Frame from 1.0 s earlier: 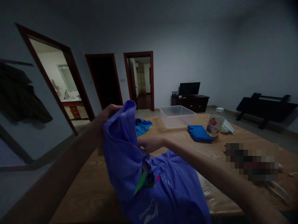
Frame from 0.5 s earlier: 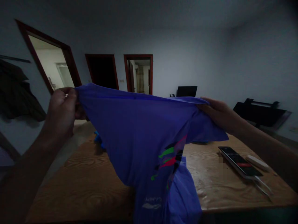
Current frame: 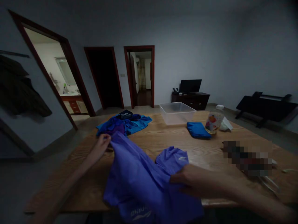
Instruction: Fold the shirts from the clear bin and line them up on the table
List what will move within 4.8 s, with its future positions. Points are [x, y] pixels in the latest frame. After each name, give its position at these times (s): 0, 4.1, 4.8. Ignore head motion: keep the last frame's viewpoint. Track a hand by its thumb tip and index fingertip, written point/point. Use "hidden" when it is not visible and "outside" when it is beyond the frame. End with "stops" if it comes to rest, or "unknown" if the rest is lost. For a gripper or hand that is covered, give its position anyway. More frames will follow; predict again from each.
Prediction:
purple T-shirt with white lettering: [149, 180] [170, 167] [164, 166]
left hand: [114, 136]/[110, 138] [138, 129]/[136, 131] [131, 128]/[129, 125]
right hand: [182, 190]/[176, 193] [193, 138]/[188, 134] [189, 134]/[183, 129]

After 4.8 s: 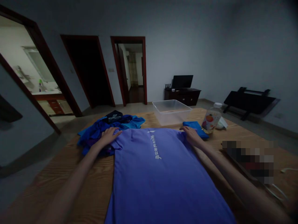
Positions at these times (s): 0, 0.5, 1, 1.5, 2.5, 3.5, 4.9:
left hand: [121, 133]/[119, 129] [129, 133]/[129, 130] [126, 133]/[125, 131] stops
right hand: [186, 135]/[179, 130] [175, 132]/[175, 130] [179, 129]/[179, 130] [179, 129]/[179, 130] [179, 132]/[179, 131] [186, 131]/[188, 131] [194, 127]/[196, 130]

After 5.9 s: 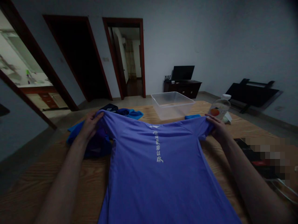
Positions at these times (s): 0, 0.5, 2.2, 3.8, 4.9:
left hand: [106, 114]/[106, 114] [109, 121]/[109, 121] [184, 126]/[182, 127] [190, 133]/[192, 130] unknown
right hand: [205, 119]/[204, 116] [201, 122]/[201, 123] [206, 148]/[201, 148] [210, 134]/[201, 137] [201, 142]/[203, 142]

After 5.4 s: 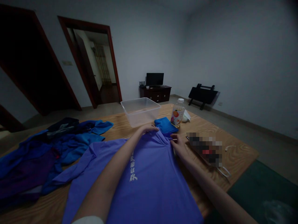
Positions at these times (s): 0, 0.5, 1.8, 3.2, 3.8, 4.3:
left hand: [160, 130]/[156, 130] [161, 125]/[160, 127] [159, 144]/[163, 143] [162, 122]/[165, 122] [166, 122]/[169, 122] [159, 136]/[158, 131]

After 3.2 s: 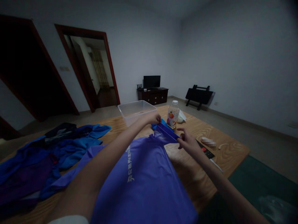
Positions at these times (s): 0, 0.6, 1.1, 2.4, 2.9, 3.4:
left hand: [157, 124]/[160, 124] [161, 124]/[164, 124] [154, 137]/[154, 132] [154, 144]/[148, 137] [163, 147]/[156, 138] [157, 143]/[156, 140]
right hand: [177, 139]/[176, 130] [159, 135]/[166, 135] [163, 120]/[166, 124] [169, 124]/[171, 124] [168, 124]/[170, 125] [164, 122]/[166, 121]

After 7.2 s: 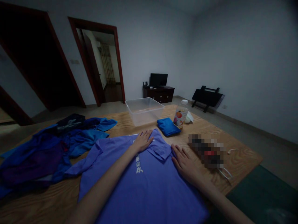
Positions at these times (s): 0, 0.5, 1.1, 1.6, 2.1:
purple T-shirt with white lettering: [140, 181] [140, 183] [138, 187] [138, 182] [140, 183]
left hand: [153, 139]/[152, 131] [133, 142]/[133, 134] [89, 151]/[88, 151] [95, 136]/[92, 134] [120, 169]/[126, 159]
right hand: [172, 158]/[171, 146] [164, 178]/[159, 162] [114, 182]/[108, 168] [116, 161]/[112, 156] [116, 146]/[119, 140]

